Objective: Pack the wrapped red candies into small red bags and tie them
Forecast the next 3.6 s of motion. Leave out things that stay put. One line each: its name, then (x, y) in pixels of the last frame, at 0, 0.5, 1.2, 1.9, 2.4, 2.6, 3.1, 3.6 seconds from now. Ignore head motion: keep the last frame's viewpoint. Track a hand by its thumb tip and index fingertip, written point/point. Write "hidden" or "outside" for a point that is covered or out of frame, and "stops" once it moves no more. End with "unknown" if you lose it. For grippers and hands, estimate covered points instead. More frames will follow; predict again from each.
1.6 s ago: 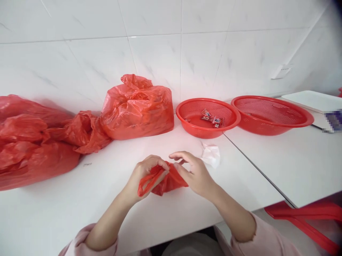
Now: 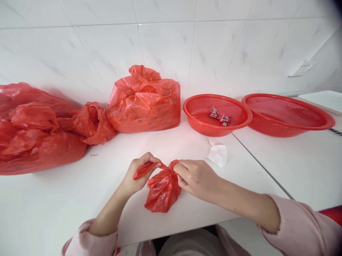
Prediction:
small filled red plastic bag: (162, 190) (170, 184) (176, 183) hidden hidden hidden hidden hidden
crumpled bundle of red plastic bags: (93, 124) (93, 124) (93, 124) (93, 124) (93, 124) (93, 124) (66, 119) (135, 159)
left hand: (160, 164)/(159, 167) (154, 161)/(152, 168) (183, 190)/(173, 162) unknown
right hand: (183, 174)/(180, 178) (180, 167)/(177, 165) (178, 168)/(177, 167) (181, 162)/(183, 162) (181, 162)/(180, 159) (182, 159)/(181, 152) (180, 161)/(177, 158) (173, 162)/(172, 154)

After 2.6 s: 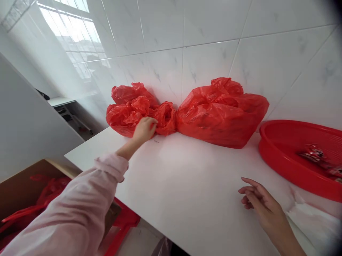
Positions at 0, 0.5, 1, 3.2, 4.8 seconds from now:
crumpled bundle of red plastic bags: (165, 119) (155, 109) (196, 162) (169, 136) (169, 136)
thin red plastic bag with handles: hidden hidden hidden (280, 233) (222, 181)
left hand: (156, 125)/(154, 121) (158, 101)/(155, 100) (239, 211)/(241, 206) (235, 178)/(239, 163) (224, 198)/(235, 201)
right hand: (245, 189)/(242, 180) (241, 191)/(236, 184) (239, 188)/(236, 178) outside (249, 204)/(249, 212)

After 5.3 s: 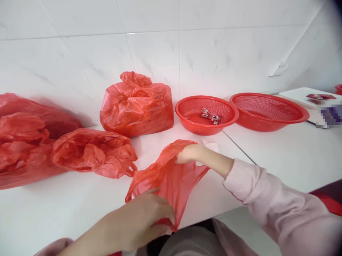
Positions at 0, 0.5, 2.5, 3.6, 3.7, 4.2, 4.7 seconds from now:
thin red plastic bag with handles: (168, 179) (171, 176) (177, 159) stops
dark red candy with white heart label: hidden hidden (185, 123) (163, 157) (162, 156) (171, 148) (167, 151)
red candy with pale wrapper edges: hidden hidden (199, 127) (184, 160) stops
left hand: (171, 228)/(175, 236) (149, 184)/(155, 165) unknown

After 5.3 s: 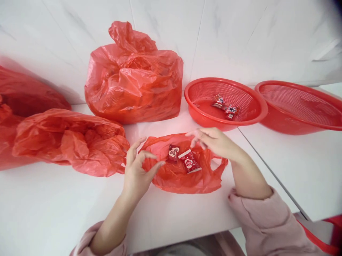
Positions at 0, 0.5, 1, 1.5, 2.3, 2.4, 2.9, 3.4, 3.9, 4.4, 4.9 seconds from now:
white tissue: (230, 153) (236, 156) (223, 226) (253, 184) (235, 155) stops
red candy with rectangular white label: hidden hidden hidden hidden hidden hidden (205, 110) (194, 131) (180, 159) stops
left hand: (161, 160)/(156, 159) (176, 176)/(183, 167) (232, 231)/(232, 235) (194, 165)/(187, 167) (144, 154)/(145, 147) (140, 152)/(141, 146) (138, 155)/(138, 150) (144, 152)/(144, 147) (151, 154)/(151, 147) (149, 153)/(148, 147) (150, 155)/(151, 150)
right hand: (194, 132)/(189, 140) (238, 152)/(235, 154) (234, 219)/(231, 188) (256, 175)/(239, 181) (232, 107)/(227, 106) (214, 106)/(213, 105) (211, 115)/(212, 113) (207, 131)/(210, 137) (196, 141)/(187, 141) unknown

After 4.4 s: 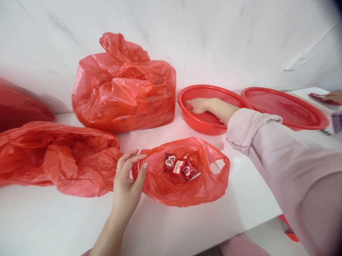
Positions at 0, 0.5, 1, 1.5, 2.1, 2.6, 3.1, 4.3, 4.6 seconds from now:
red candy with rectangular white label: (179, 166) (179, 166) (179, 166) (179, 166) (176, 165) (164, 168) (160, 171) (171, 174) (170, 171)
red and silver candy with black lettering: (189, 107) (190, 108) (188, 142) (161, 169) stops
left hand: (146, 163)/(146, 157) (148, 165)/(149, 161) (149, 169)/(152, 164) (150, 168)/(153, 164) (150, 170)/(153, 165) (161, 185)/(165, 187) (148, 181)/(153, 201) (151, 180)/(155, 187) (152, 179)/(154, 186)

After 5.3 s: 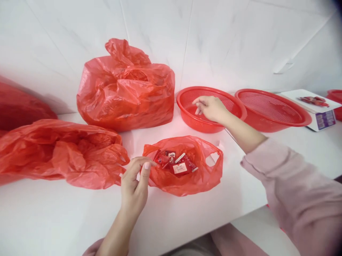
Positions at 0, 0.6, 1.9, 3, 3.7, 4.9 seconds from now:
white tissue: (223, 148) (223, 156) (182, 164) (192, 166) (188, 166) (189, 176)
red candy with rectangular white label: (180, 168) (180, 168) (170, 173) (174, 163) (172, 165) (170, 167)
left hand: (149, 163)/(155, 166) (175, 170)/(174, 162) (182, 176)/(182, 167) (175, 166)/(170, 160) (174, 168)/(174, 168) (159, 159)/(159, 162)
right hand: (198, 106)/(193, 107) (221, 154)/(219, 148) (182, 151)/(183, 151) (181, 165)/(179, 163) (179, 172)/(168, 170) (182, 165)/(173, 156)

